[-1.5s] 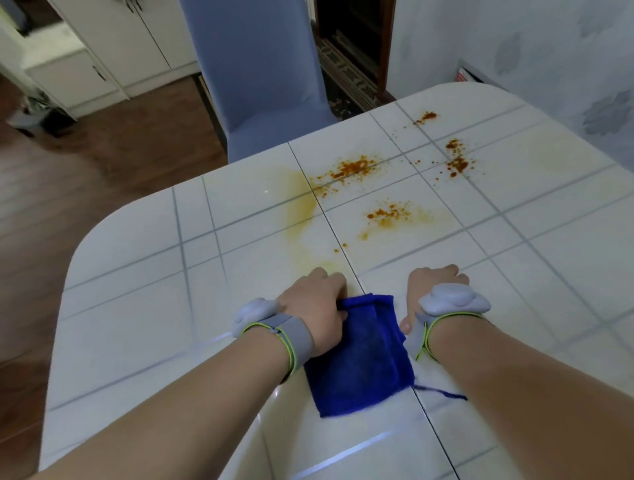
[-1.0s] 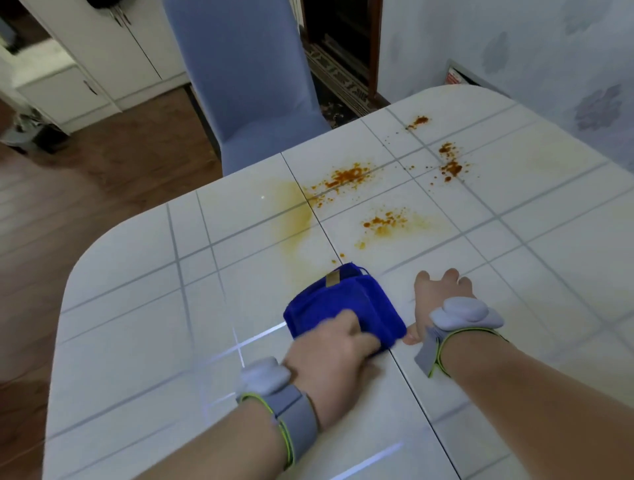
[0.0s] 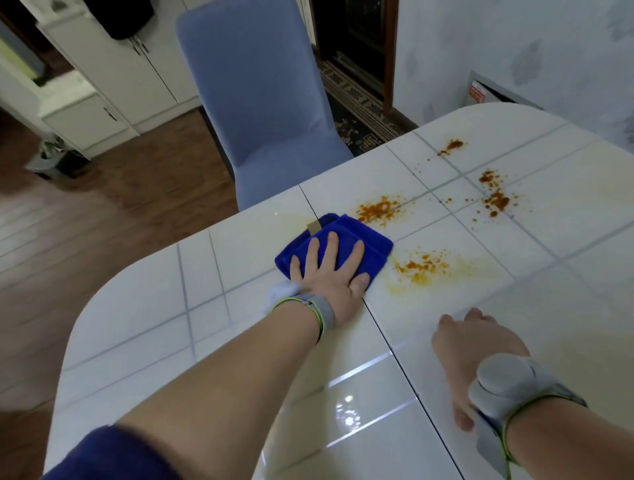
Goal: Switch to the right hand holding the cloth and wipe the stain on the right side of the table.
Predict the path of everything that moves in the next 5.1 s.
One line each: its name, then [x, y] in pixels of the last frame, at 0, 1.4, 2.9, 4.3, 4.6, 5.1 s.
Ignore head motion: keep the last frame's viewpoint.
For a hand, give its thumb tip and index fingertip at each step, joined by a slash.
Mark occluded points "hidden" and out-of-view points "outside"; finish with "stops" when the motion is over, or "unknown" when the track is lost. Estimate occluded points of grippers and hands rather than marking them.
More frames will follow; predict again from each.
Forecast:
blue cleaning cloth: [334, 253] [346, 237] [445, 300] [447, 319] [449, 260] [463, 344]
left hand: [364, 272]/[359, 241] [375, 250]/[366, 223] [488, 330]/[481, 285] [491, 361]/[481, 320] [486, 282]/[479, 246] [441, 310]/[411, 283]
right hand: [460, 358]/[448, 330] [463, 362]/[448, 313] [506, 374]/[505, 287] [506, 364]/[506, 297] [506, 345]/[503, 284] [508, 356]/[508, 291]

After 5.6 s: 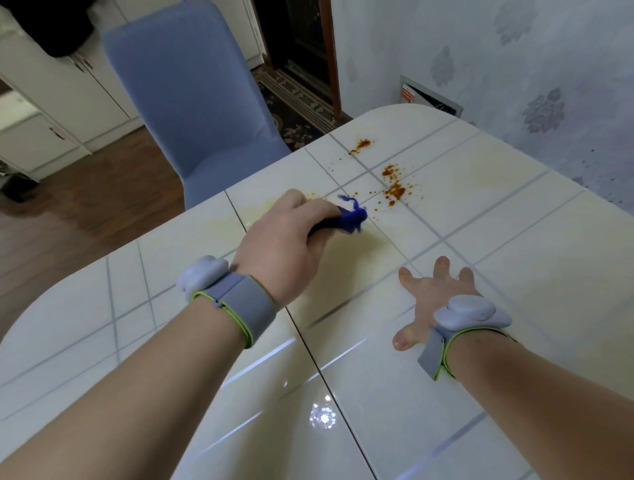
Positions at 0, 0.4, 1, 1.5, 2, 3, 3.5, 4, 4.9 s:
blue cleaning cloth: [342, 218] [338, 304] [364, 287] [353, 298] [391, 270] [422, 252] [255, 299] [308, 302] [322, 301]
left hand: [334, 227]/[339, 211] [356, 322]/[359, 294] [398, 316]/[394, 279] [379, 321]/[378, 281] [420, 287]/[421, 249] [443, 265]/[447, 233] [273, 308]/[272, 272] [326, 314]/[330, 277] [349, 322]/[350, 289]
right hand: [397, 318]/[399, 268] [392, 328]/[398, 266] [398, 318]/[403, 283] [384, 323]/[392, 270] [480, 305]/[488, 242] [507, 280]/[518, 251] [361, 348]/[372, 280] [356, 356]/[366, 287] [365, 347]/[363, 276]

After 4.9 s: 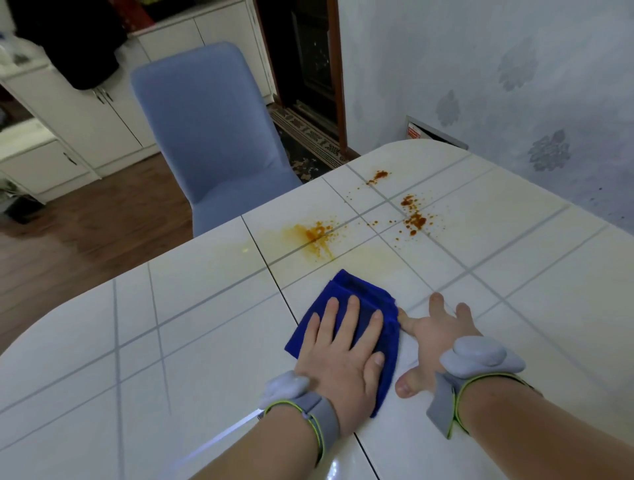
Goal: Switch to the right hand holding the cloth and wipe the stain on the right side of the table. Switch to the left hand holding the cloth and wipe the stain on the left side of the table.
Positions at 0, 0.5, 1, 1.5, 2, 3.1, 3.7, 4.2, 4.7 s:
blue cleaning cloth: [346, 332] [356, 342] [353, 299] [327, 281] [307, 225] [402, 214] [349, 182] [464, 196] [305, 212]
left hand: [376, 356]/[374, 319] [336, 309]/[327, 303] [381, 332]/[381, 313] [350, 298]/[346, 267] [324, 231]/[317, 212] [410, 224]/[409, 201] [366, 188]/[355, 173] [466, 210]/[471, 188] [326, 212]/[310, 198]
right hand: [394, 385]/[387, 306] [395, 390]/[388, 305] [399, 381]/[395, 319] [378, 329]/[374, 277] [371, 325]/[361, 268] [441, 290]/[454, 242] [455, 281]/[460, 234] [449, 285]/[458, 234] [449, 279]/[456, 232]

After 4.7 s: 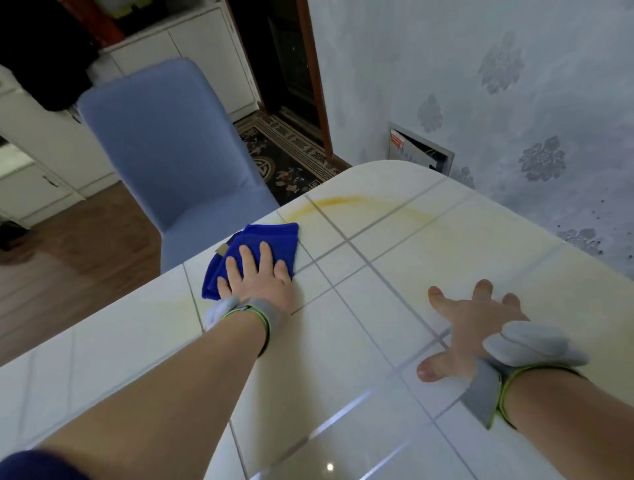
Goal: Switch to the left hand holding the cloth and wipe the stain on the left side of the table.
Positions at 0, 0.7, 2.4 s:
blue cleaning cloth: [253, 262] [329, 215] [381, 225]
left hand: [276, 261]/[261, 243] [355, 225]/[343, 201] [405, 243]/[406, 218]
right hand: [417, 359]/[428, 288] [404, 314]/[411, 244] [422, 273]/[424, 262]

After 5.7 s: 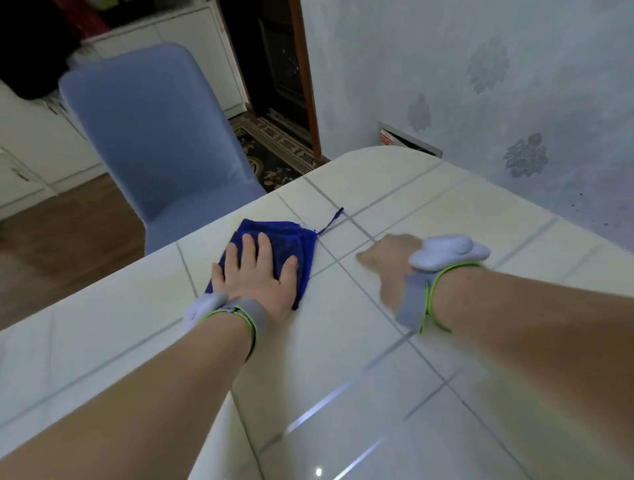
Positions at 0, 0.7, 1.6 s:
blue cleaning cloth: [266, 262] [217, 249] outside
left hand: [289, 258]/[261, 233] [239, 244]/[211, 229] outside
right hand: [374, 267]/[367, 252] [332, 394]/[324, 361] outside

